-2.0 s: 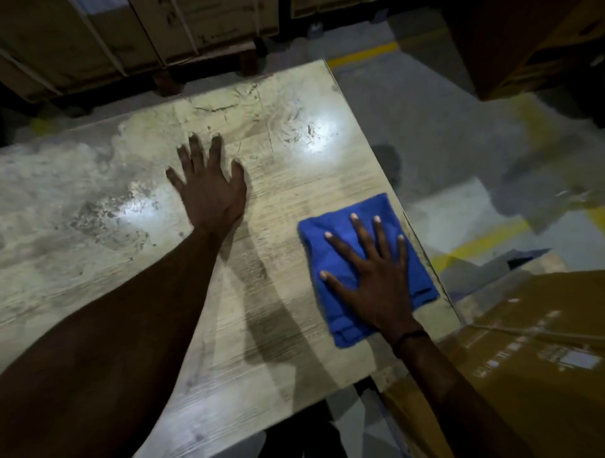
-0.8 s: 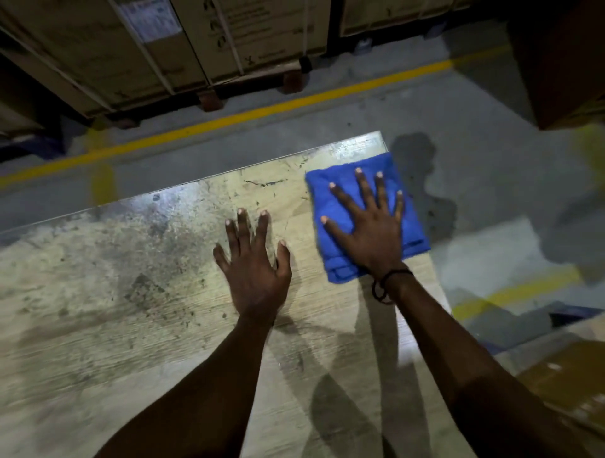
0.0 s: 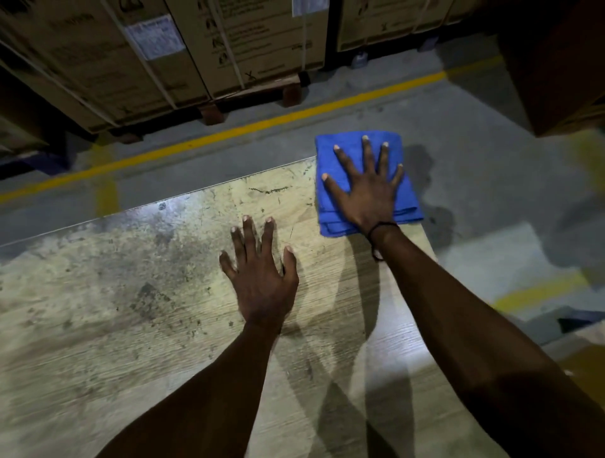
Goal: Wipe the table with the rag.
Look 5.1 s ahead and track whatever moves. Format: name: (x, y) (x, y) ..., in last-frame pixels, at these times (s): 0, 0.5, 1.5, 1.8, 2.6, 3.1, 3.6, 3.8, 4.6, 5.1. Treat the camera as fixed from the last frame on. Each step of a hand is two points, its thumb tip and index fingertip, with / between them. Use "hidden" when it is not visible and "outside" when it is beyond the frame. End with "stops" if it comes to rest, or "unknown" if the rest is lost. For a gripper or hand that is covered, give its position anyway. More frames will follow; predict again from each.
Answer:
blue rag: (366, 184) (395, 240) (410, 391) (467, 448) (382, 295) (298, 205) (305, 299) (325, 369) (268, 335) (191, 231)
left hand: (284, 249)/(263, 219) (285, 250)/(265, 221) (291, 266)/(271, 234) (302, 344)/(282, 304) (192, 293)/(169, 262) (190, 289)/(167, 259) (190, 291)/(167, 262) (189, 302)/(172, 269) (131, 328)/(111, 293) (112, 287)/(94, 257)
right hand: (327, 179)/(342, 149) (360, 233)/(376, 201) (366, 376)/(385, 339) (428, 424)/(459, 394) (345, 279)/(368, 250) (257, 206)/(266, 174) (273, 307)/(267, 275) (290, 369)/(291, 334) (230, 319)/(264, 291) (149, 236)/(161, 202)

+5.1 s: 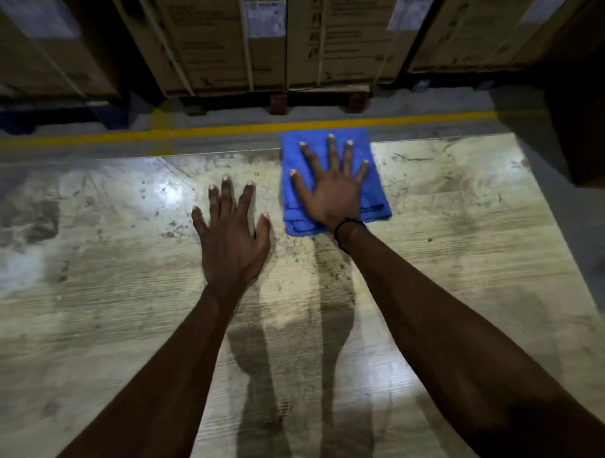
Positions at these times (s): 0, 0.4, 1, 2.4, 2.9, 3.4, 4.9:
blue rag: (333, 181) (395, 178) (378, 255) (391, 445) outside outside (5, 226)
left hand: (262, 215)/(246, 183) (259, 214)/(244, 184) (169, 281)/(155, 243) (138, 394)/(126, 343) outside outside outside
right hand: (295, 176)/(309, 148) (362, 166)/(380, 144) (338, 242)/(358, 212) (349, 422)/(383, 377) outside/(103, 444) outside outside

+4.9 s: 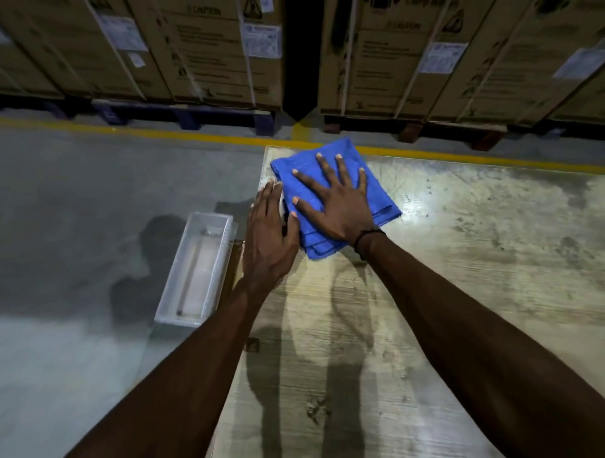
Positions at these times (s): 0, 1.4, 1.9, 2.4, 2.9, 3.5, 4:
blue rag: (334, 197) outside outside outside outside outside outside
left hand: (291, 211)/(277, 185) (295, 396)/(291, 338) (295, 391)/(290, 337) (306, 403)/(320, 351) (398, 410)/(426, 377) (429, 413)/(455, 380) (512, 428)/(533, 391)
right hand: (298, 200)/(299, 171) outside/(373, 439) outside/(388, 455) outside outside outside outside

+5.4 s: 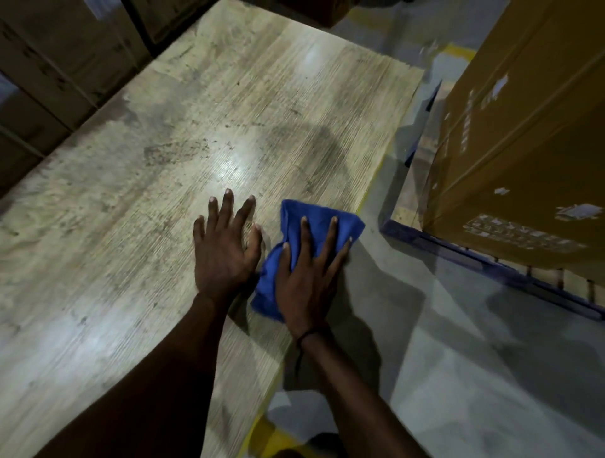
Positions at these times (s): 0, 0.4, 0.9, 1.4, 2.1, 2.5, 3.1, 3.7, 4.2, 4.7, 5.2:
blue rag: (304, 255) (346, 180) (328, 206) (334, 193) (313, 226) (351, 161) (358, 151) (359, 156) (394, 88) (384, 108) (398, 80)
left hand: (256, 227)/(247, 197) (256, 227)/(247, 196) (254, 228)/(246, 198) (256, 227)/(248, 196) (260, 215)/(256, 185) (291, 160)/(288, 140) (320, 125)/(317, 110) (340, 98)/(340, 84) (348, 69)/(344, 57) stops
right hand: (287, 246)/(307, 223) (330, 170)/(347, 154) (308, 196)/(330, 177) (313, 182)/(334, 163) (294, 211)/(318, 189) (333, 146)/(353, 131) (347, 133)/(366, 119) (342, 138)/(362, 124) (383, 73)/(399, 62) (368, 96)/(384, 80) (381, 68)/(390, 54)

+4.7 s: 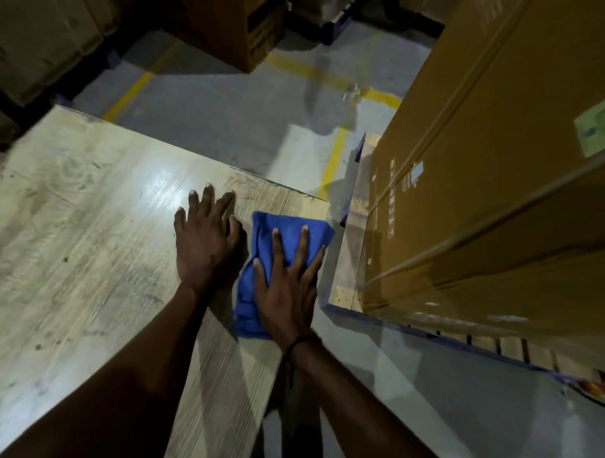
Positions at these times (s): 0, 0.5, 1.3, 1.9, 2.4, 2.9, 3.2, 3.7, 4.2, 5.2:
blue rag: (281, 272) (299, 219) (228, 185) (235, 193) (178, 172) (119, 151) (154, 163) (95, 143) (126, 151) (14, 192)
left hand: (231, 217)/(227, 194) (232, 217)/(226, 192) (215, 220)/(182, 195) (108, 183)/(67, 178) (93, 173)/(53, 167) (88, 177)/(51, 169) (86, 175)/(49, 167) (81, 176)/(47, 167) (81, 176)/(48, 168) outside
right hand: (258, 261)/(278, 231) (275, 208)/(286, 183) (206, 182)/(190, 158) (210, 201)/(193, 178) (154, 181)/(135, 159) (85, 155)/(74, 137) (123, 172)/(107, 147) (56, 152)/(47, 126) (89, 160)/(76, 134) outside

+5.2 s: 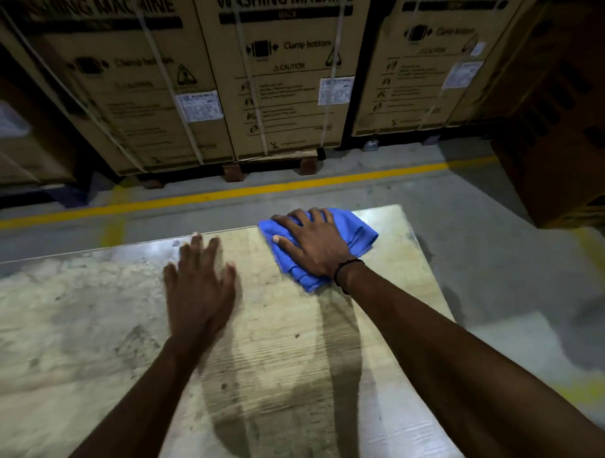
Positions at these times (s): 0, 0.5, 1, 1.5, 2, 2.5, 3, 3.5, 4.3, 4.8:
blue rag: (319, 246) (215, 255) (233, 253) (193, 258) (76, 273) (45, 281) outside outside outside outside
left hand: (228, 266)/(212, 243) (158, 277)/(139, 254) (148, 275)/(130, 250) (59, 309)/(35, 289) outside outside outside outside outside outside
right hand: (278, 238)/(278, 220) (178, 256)/(169, 238) (197, 251)/(187, 231) (156, 259)/(149, 242) (28, 278)/(25, 257) (7, 282)/(6, 261) outside outside outside outside

